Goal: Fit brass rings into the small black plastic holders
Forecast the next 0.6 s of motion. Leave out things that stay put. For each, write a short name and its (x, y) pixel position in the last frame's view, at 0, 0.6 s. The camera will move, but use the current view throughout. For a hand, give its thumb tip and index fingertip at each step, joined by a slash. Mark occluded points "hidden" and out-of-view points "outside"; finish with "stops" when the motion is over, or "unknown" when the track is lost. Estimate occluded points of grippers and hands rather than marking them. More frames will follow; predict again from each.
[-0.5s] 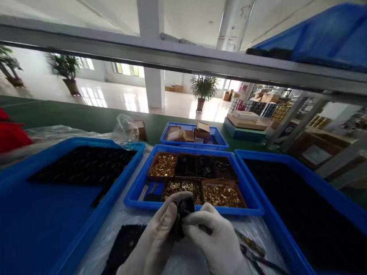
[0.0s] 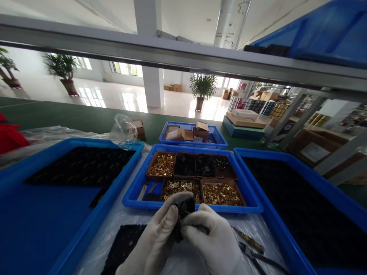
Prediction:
right hand: (185, 229)/(178, 231) (186, 225)/(177, 222)

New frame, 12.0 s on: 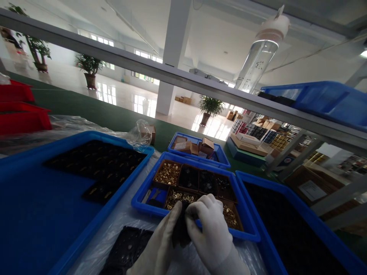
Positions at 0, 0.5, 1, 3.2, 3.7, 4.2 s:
left hand: (174, 237)/(176, 209) (172, 239)/(177, 210) (172, 241)/(179, 211) (167, 233)/(173, 208) unknown
right hand: (192, 213)/(188, 218) (193, 214)/(188, 218) (192, 214)/(188, 220) (189, 209)/(185, 212) (188, 211)/(181, 209) (187, 212)/(184, 212)

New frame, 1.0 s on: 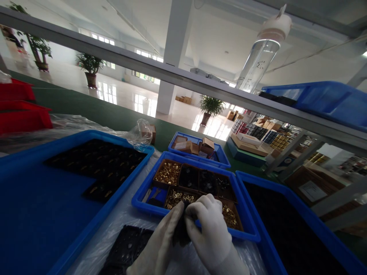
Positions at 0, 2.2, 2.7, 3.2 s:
small black plastic holder: (182, 224) (181, 221) (177, 218) (178, 219)
left hand: (172, 240)/(179, 210) (167, 232)/(173, 207) unknown
right hand: (192, 213)/(188, 220) (189, 209)/(185, 211) (188, 211)/(181, 208) (187, 212)/(184, 211)

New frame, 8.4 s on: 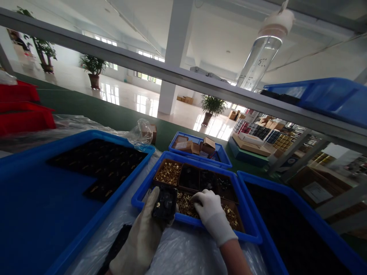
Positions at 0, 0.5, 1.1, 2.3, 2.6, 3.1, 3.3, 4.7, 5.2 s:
brass ring: hidden (161, 206) (171, 209) (170, 207) (169, 209) (164, 213) (161, 210) stops
brass ring: hidden hidden (190, 200) hidden hidden (166, 208) stops
right hand: (199, 201)/(192, 201) (195, 201)/(193, 202) (194, 202)/(190, 204) (183, 209)/(175, 204) (181, 213)/(176, 205) (178, 214)/(173, 198) (179, 213)/(174, 198) (210, 202)/(213, 206) (211, 211)/(213, 211)

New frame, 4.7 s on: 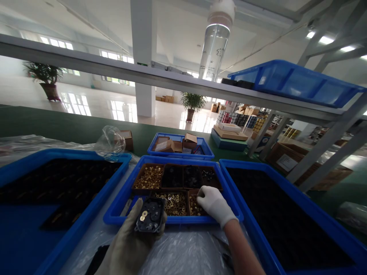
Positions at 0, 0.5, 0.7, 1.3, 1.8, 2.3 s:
left hand: (148, 209)/(149, 200) (146, 208)/(146, 200) (149, 205)/(151, 203) (148, 205)/(150, 200) (137, 203)/(148, 192) (137, 209)/(152, 191)
right hand: (195, 197)/(199, 200) (197, 205)/(199, 204) (197, 207)/(200, 206) (196, 192)/(193, 189) (166, 207)/(159, 208) (154, 223)/(145, 225)

